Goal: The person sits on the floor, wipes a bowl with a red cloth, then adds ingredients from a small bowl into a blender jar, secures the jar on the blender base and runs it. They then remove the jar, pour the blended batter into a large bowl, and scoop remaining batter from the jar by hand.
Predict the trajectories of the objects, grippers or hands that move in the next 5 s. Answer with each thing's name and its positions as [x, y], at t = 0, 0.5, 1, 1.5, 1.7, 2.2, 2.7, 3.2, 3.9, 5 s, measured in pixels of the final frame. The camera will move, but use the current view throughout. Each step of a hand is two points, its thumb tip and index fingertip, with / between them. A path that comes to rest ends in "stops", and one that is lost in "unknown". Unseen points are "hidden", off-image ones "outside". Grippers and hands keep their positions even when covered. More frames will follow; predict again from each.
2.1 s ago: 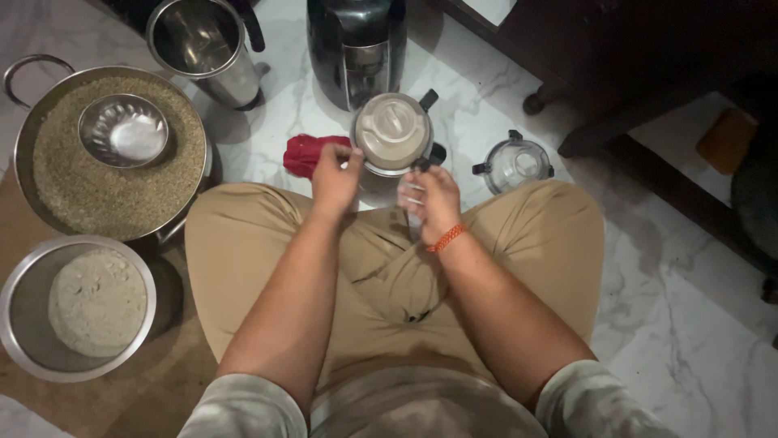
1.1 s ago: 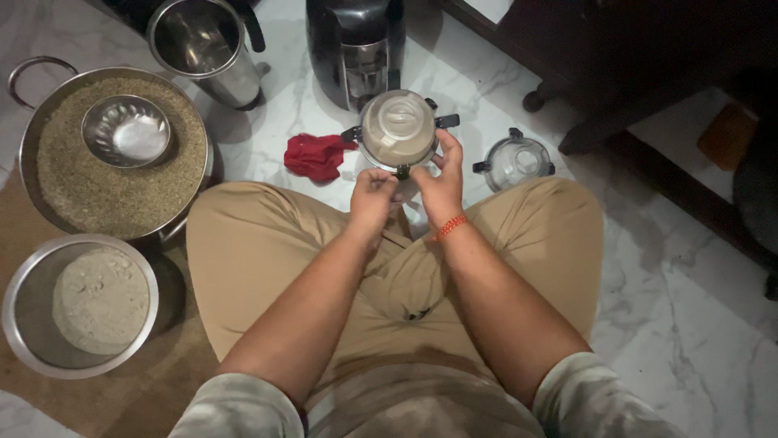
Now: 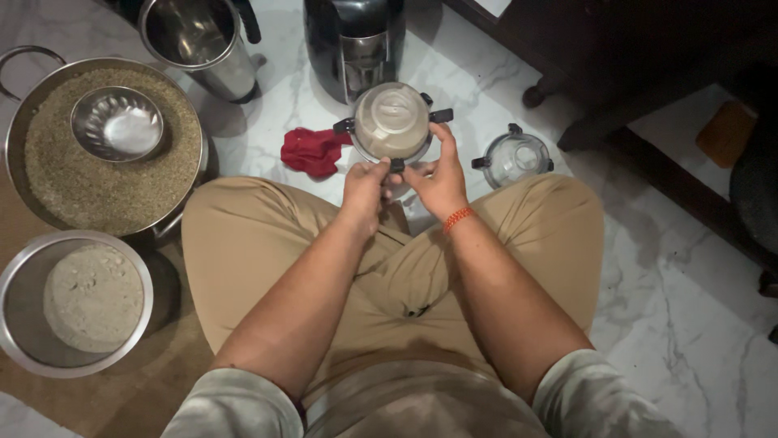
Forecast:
left hand: [384, 158]/[385, 168] [342, 145]/[319, 125] [345, 134]/[333, 129] [332, 131]/[324, 119] [327, 136]/[321, 121] [314, 142]/[318, 136] [315, 136]/[319, 131] [308, 132]/[311, 129] [298, 137]/[301, 138] [321, 128]/[323, 126]
right hand: [405, 171]/[432, 125] [400, 168]/[431, 124] [399, 171]/[430, 117] [396, 171]/[426, 109] [403, 174]/[430, 106] [425, 157]/[443, 104] [439, 132]/[447, 96] [443, 130]/[449, 91] [451, 123]/[453, 104] [445, 132]/[429, 133]

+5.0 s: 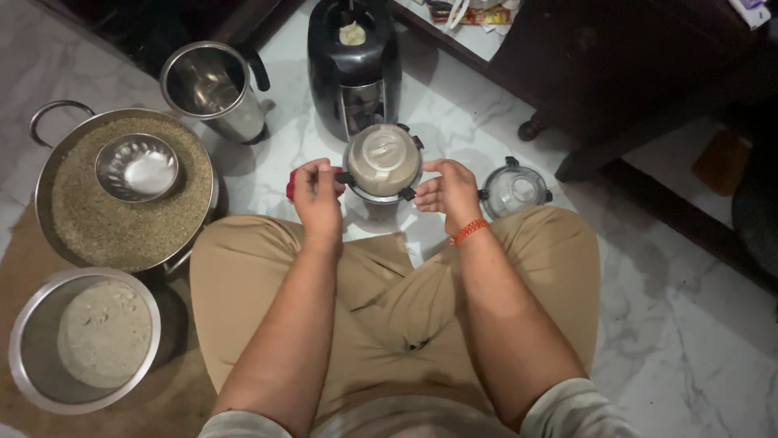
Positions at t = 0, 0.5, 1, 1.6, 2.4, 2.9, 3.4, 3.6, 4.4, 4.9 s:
left hand: [324, 166]/[326, 163] [311, 169]/[317, 166] [304, 181]/[310, 182] [340, 190]/[340, 193] [335, 175]/[343, 175] [337, 176]/[343, 172] [327, 175]/[342, 175] [317, 175]/[338, 174] [351, 179]/[345, 179] [350, 175]/[341, 173]
right hand: [441, 166]/[427, 167] [443, 168]/[429, 168] [446, 164]/[436, 160] [437, 167]/[426, 168] [427, 169]/[421, 167] [419, 174]/[426, 155] [419, 173]/[426, 155] [421, 172]/[428, 157] [427, 155]/[427, 143] [426, 155]/[427, 139]

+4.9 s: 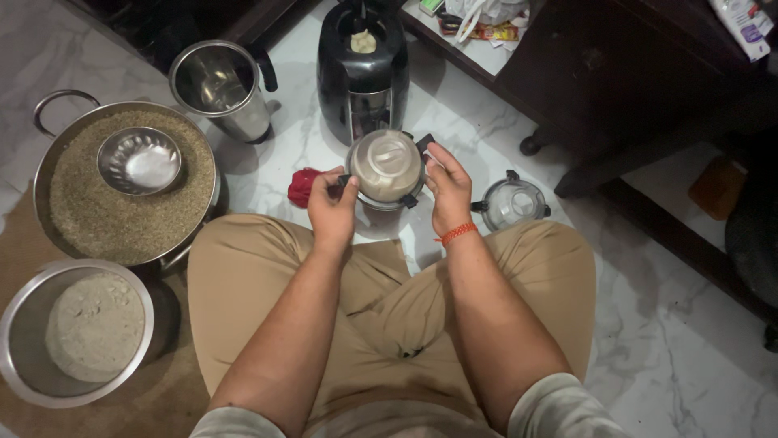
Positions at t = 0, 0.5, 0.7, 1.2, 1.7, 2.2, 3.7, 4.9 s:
clear domed jar lid with black clips: [387, 165] [383, 163] [378, 163] [315, 168] outside [15, 326] [39, 313] [122, 197]
left hand: [354, 179]/[344, 177] [327, 165]/[326, 178] [317, 162]/[326, 176] [230, 188]/[262, 182] outside outside outside [21, 242]/[84, 219]
right hand: [430, 164]/[431, 147] [435, 190]/[427, 136] [425, 185]/[422, 137] [367, 170]/[365, 141] outside/[10, 269] [12, 295]/[19, 281] [21, 310]/[46, 265] [87, 192]/[80, 161]

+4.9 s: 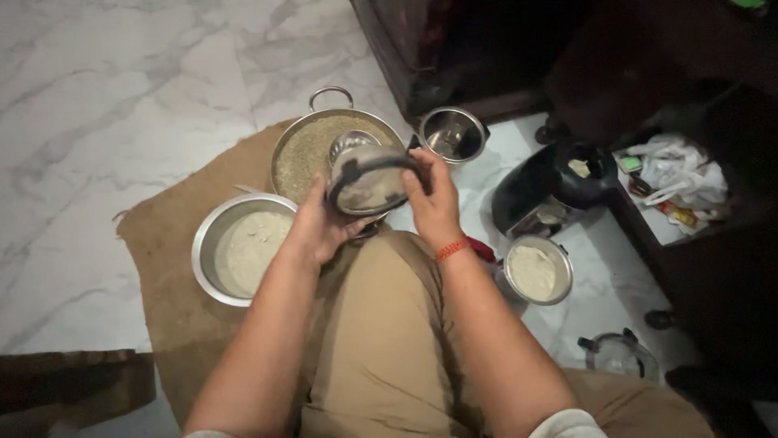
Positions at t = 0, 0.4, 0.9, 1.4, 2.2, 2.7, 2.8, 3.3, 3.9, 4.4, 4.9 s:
clear domed jar lid with black clips: [374, 181] [391, 175] [368, 154] stops
small steel blender jar with black handle: [532, 271] [532, 271] [532, 271] [532, 271] [532, 271] [537, 264] [542, 266] [534, 267] [522, 273] [519, 282] [513, 280]
left hand: [319, 178]/[353, 184] [360, 174]/[364, 180] [352, 166]/[350, 166] [356, 175]/[345, 168] [476, 206]/[475, 190] [554, 269]/[560, 252] [558, 278]/[565, 258] [553, 283]/[559, 246] [547, 288]/[547, 243] [535, 252]/[521, 227] [507, 252]/[511, 252]
right hand: [403, 175]/[411, 154] [421, 179]/[428, 170] [393, 170]/[405, 154] [388, 183]/[393, 162] [489, 215]/[501, 191] [573, 283]/[578, 259] [578, 291]/[586, 267] [566, 289]/[594, 263] [567, 276]/[590, 254] [586, 284]/[585, 283] [575, 284]/[571, 281]

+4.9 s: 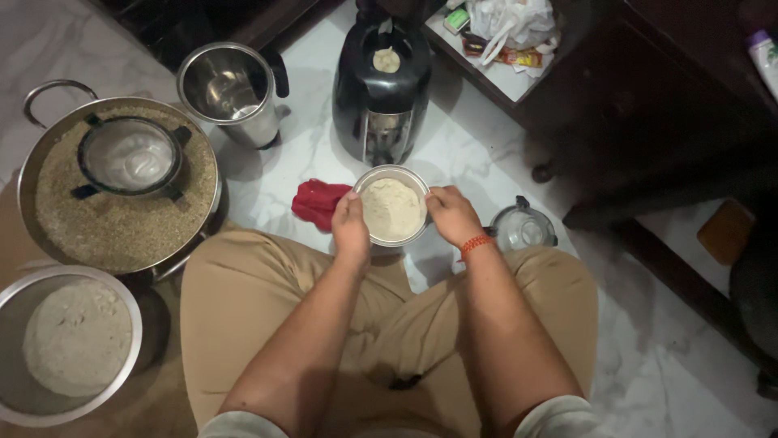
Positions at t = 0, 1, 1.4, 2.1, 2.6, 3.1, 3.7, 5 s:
small steel blender jar with black handle: [391, 207] [364, 202] [363, 212] [200, 226] outside [5, 277] [10, 296] [60, 309]
wide steel bowl of flour: [61, 342] [61, 342] [61, 342] [61, 342] [59, 353] [51, 357] [50, 389] [36, 412]
left hand: [353, 197]/[361, 191] [317, 184]/[332, 176] [308, 194]/[328, 185] [33, 302]/[108, 244] [141, 363]/[105, 345] [110, 401]/[111, 380] [112, 433]/[94, 401] [22, 365]/[34, 320]
right hand: [429, 196]/[428, 192] [415, 233]/[407, 207] [401, 246]/[400, 238] [257, 280]/[254, 277] [18, 292]/[36, 290] [23, 322]/[51, 315] [17, 336]/[40, 306] [54, 362]/[44, 344]

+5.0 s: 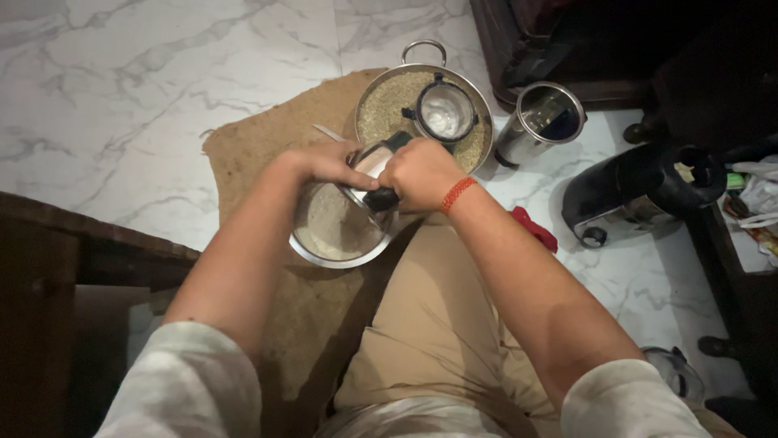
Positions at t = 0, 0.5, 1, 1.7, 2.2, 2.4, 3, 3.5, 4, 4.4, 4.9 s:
small steel blender jar with black handle: [377, 173] [367, 172] [350, 169] [340, 157] [354, 164] [364, 166] [364, 155] [350, 162] [346, 167] [351, 165] [356, 163]
left hand: [371, 189]/[371, 169] [368, 187]/[369, 164] [346, 177]/[344, 162] [342, 168]/[331, 156] [359, 179]/[343, 148] [360, 173]/[348, 141] [324, 147]/[335, 143] [284, 142]/[291, 131] [296, 135]/[306, 137] [316, 140]/[322, 136] [323, 148]/[299, 133]
right hand: [391, 202]/[400, 188] [393, 195]/[387, 195] [377, 201]/[395, 128] [376, 186]/[379, 158] [376, 190]/[373, 169] [386, 190]/[372, 182] [393, 185]/[398, 151] [386, 192]/[390, 147] [384, 196]/[385, 151] [384, 194]/[387, 148] [387, 192]/[393, 148]

